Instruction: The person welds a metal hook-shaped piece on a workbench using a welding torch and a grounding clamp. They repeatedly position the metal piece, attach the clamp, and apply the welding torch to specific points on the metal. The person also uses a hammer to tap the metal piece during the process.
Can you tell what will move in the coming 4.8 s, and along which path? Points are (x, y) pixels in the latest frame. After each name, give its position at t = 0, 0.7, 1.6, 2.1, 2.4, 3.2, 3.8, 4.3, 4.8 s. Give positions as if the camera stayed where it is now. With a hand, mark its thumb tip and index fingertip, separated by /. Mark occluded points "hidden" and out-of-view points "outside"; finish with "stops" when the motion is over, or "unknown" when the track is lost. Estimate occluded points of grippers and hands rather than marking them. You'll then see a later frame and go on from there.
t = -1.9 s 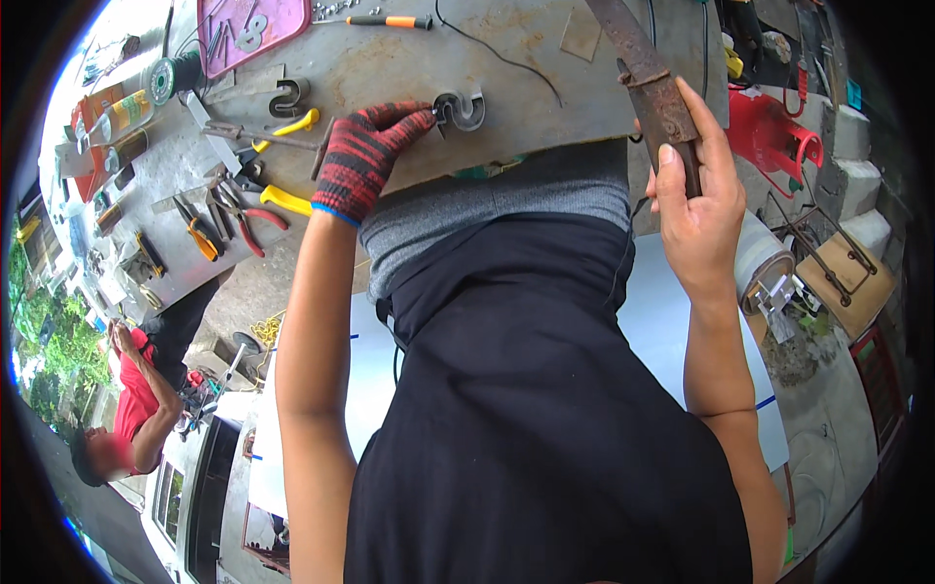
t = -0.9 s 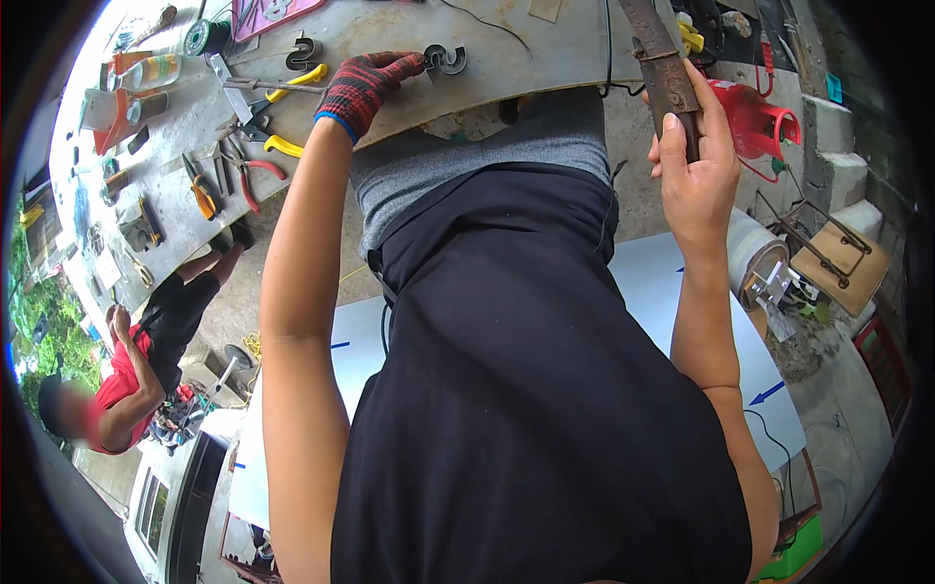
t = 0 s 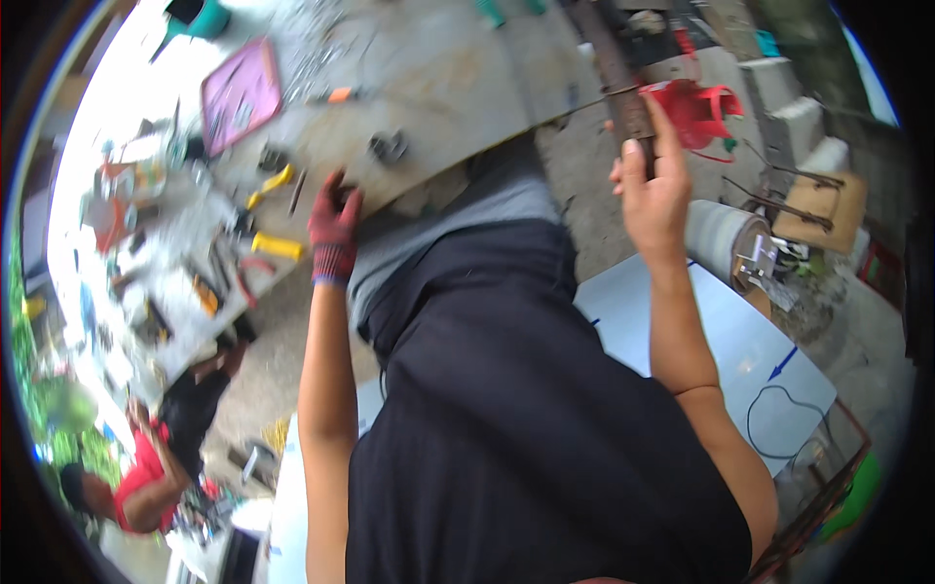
S-shaped metal piece: (387, 147) (387, 147) (387, 147) (387, 147) (387, 147) (387, 147) (389, 147) (389, 148) (395, 86)
long rusty hammer-like tool: (621, 88) outside outside stops
left hand: (356, 193)/(342, 172) (335, 272)/(332, 264) (358, 300)/(353, 299) (369, 304)/(365, 304) (379, 298)/(373, 297) (405, 232)/(359, 215) (414, 177)/(384, 163) (394, 171)/(377, 168) (404, 115)/(375, 104)
right hand: (633, 141)/(646, 99) (673, 9)/(682, 0) (654, 4)/outside (653, 4)/outside (652, 5)/outside (621, 54)/(626, 37) (483, 61)/(462, 47) (436, 134)/(403, 106) (438, 97)/(435, 84)

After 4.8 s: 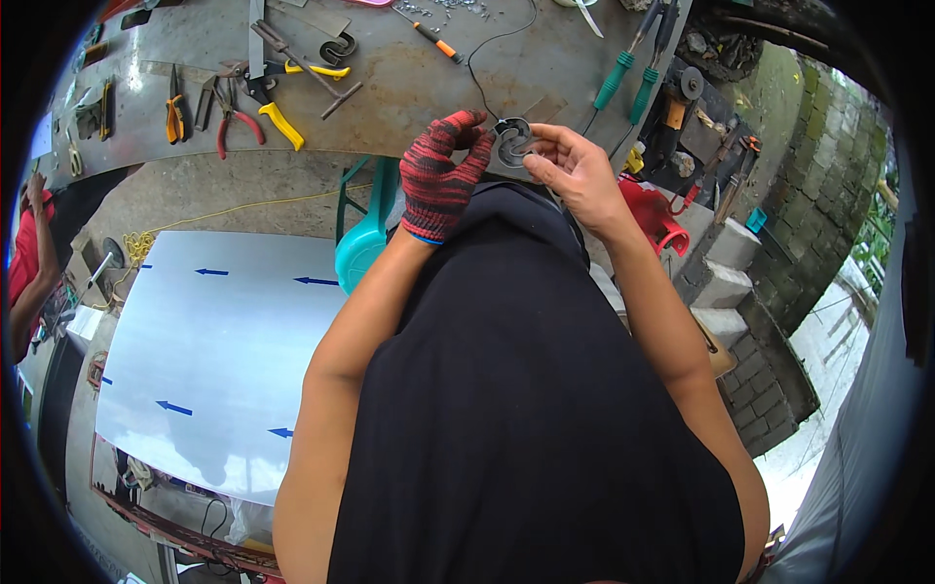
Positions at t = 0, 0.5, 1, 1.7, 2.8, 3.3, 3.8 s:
S-shaped metal piece: (511, 142) (522, 148) (507, 151) (508, 149) (479, 161) (478, 157) (469, 148)
left hand: (488, 140)/(478, 114) (480, 152)/(492, 125) (480, 155)/(496, 125) (486, 155)/(484, 118) (464, 156)/(458, 143) (462, 154)/(454, 140) (451, 142)/(439, 132)

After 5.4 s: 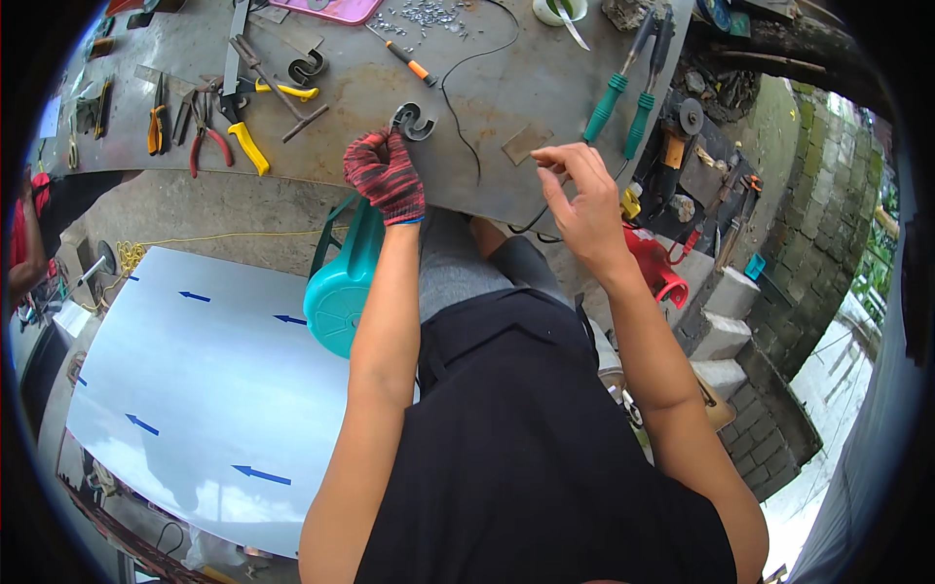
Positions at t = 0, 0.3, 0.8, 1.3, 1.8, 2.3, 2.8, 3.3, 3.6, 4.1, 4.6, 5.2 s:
left hand: (400, 131)/(390, 134) (403, 152)/(391, 154) (361, 133)/(370, 110) (368, 126)/(371, 106) (365, 125)/(371, 106) (369, 125)/(371, 104) (365, 117)/(373, 107) (372, 124)/(373, 103) (370, 119)/(373, 100) (374, 139)/(414, 114) (400, 169)/(392, 125) (415, 167)/(402, 123)
right hand: (545, 176)/(542, 157) (524, 124)/(519, 109) outside outside outside outside outside outside outside (500, 129)/(500, 122) (415, 22)/(420, 18) (391, 15)/(402, 11)

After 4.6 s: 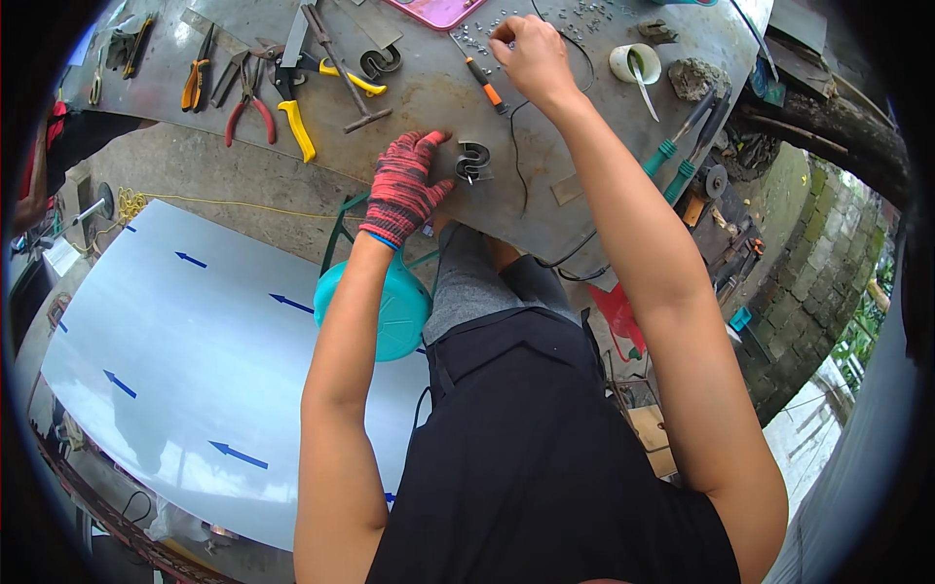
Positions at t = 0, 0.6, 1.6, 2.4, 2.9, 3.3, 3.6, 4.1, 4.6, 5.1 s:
S-shaped metal piece: (473, 162) (468, 159) (497, 183) (571, 358) (617, 399) (621, 484) (601, 420) (549, 282) (500, 288) (470, 226)
green-handled soldering iron: (687, 168) (687, 168) (687, 168) (687, 168) (687, 168) (687, 168) (687, 168) (687, 168) (747, 222) (702, 399)
left hand: (445, 184)/(448, 139) (460, 186)/(459, 140) (504, 198)/(483, 147) (538, 265)/(564, 246) (575, 289)/(616, 290) (563, 293)/(609, 328) (533, 265)/(528, 237) (489, 220)/(476, 159) (479, 212)/(451, 141) (462, 200)/(465, 131)
right hand: (494, 42)/(498, 38) (470, 27)/(481, 26) (556, 209)/(552, 199) (599, 318)/(625, 334) (645, 359)/(677, 385) (708, 352)/(733, 367) (724, 252)/(729, 246) (649, 171)/(669, 167) (731, 248)/(743, 233) (720, 405)/(732, 387)

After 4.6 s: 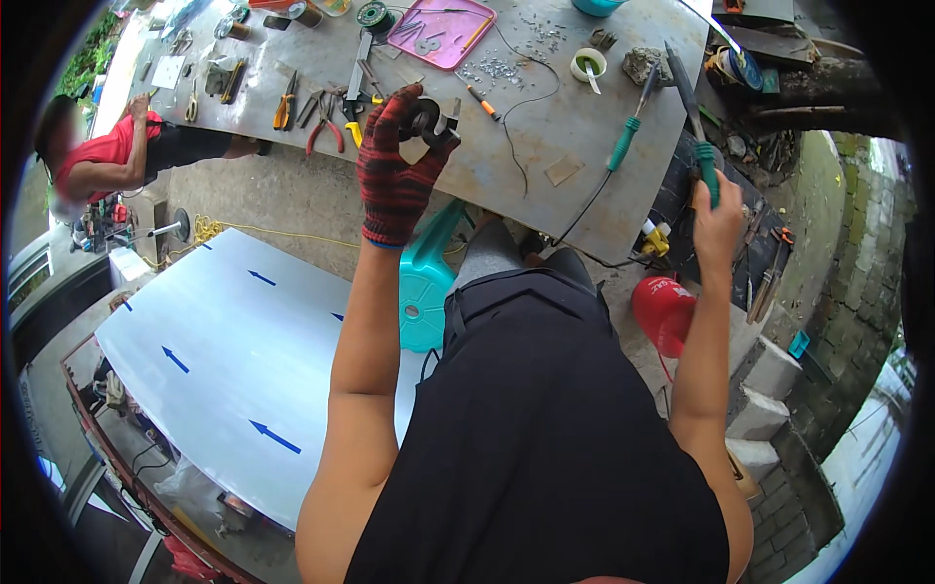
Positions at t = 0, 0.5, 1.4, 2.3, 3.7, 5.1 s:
S-shaped metal piece: (431, 123) (446, 133) (461, 140) (474, 147) (476, 151) (462, 133)
green-handled soldering iron: (703, 150) (625, 221) (581, 215) (596, 205) (572, 231) (665, 139)
left hand: (455, 142)/(421, 89) (459, 157)/(448, 106) (470, 163)/(463, 114) (482, 172)/(481, 118) (490, 178)/(489, 122) (485, 164)/(462, 100)
right hand: (704, 183)/(713, 170) (680, 257)/(667, 217) (658, 234)/(620, 191) (680, 215)/(639, 175) (689, 237)/(616, 211) (652, 158)/(663, 156)

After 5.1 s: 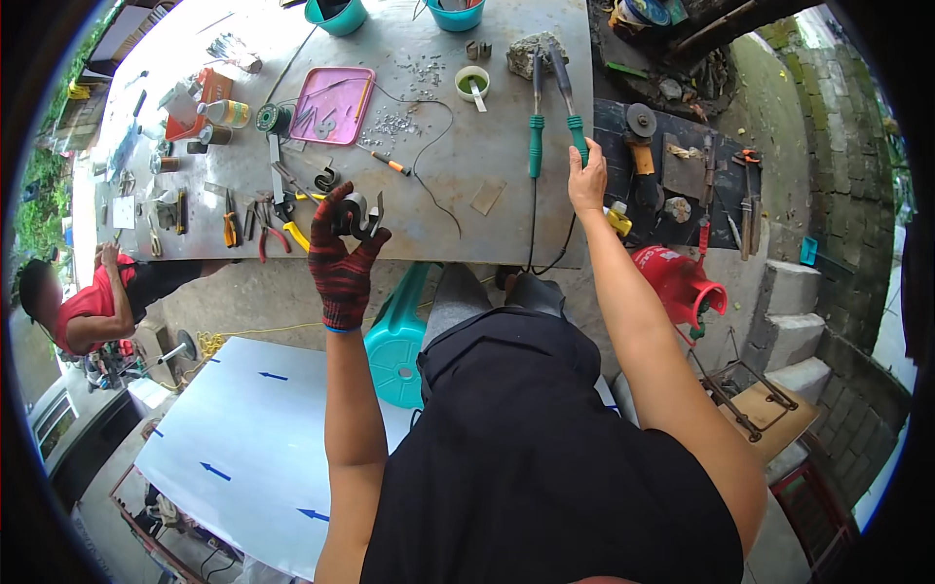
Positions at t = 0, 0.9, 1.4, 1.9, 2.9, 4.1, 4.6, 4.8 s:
S-shaped metal piece: (358, 218) (370, 189) (387, 212) (406, 206) (413, 199) (418, 194) stops
long rusty hammer-like tool: (709, 178) (709, 178) (710, 167) (722, 172) (479, 206) (481, 206) (481, 202) (481, 199)
left hand: (391, 235)/(344, 188) (395, 199)/(368, 155) (408, 218)/(380, 190) (422, 211)/(391, 187) (431, 206)/(398, 181) (433, 206)/(405, 179) stops
right hand: (571, 146)/(583, 138) (623, 168)/(629, 162) (701, 196)/(717, 197) (714, 194)/(723, 196) (533, 238)/(512, 207) (532, 232)/(502, 204) (540, 218)/(502, 195) (541, 214)/(500, 192)

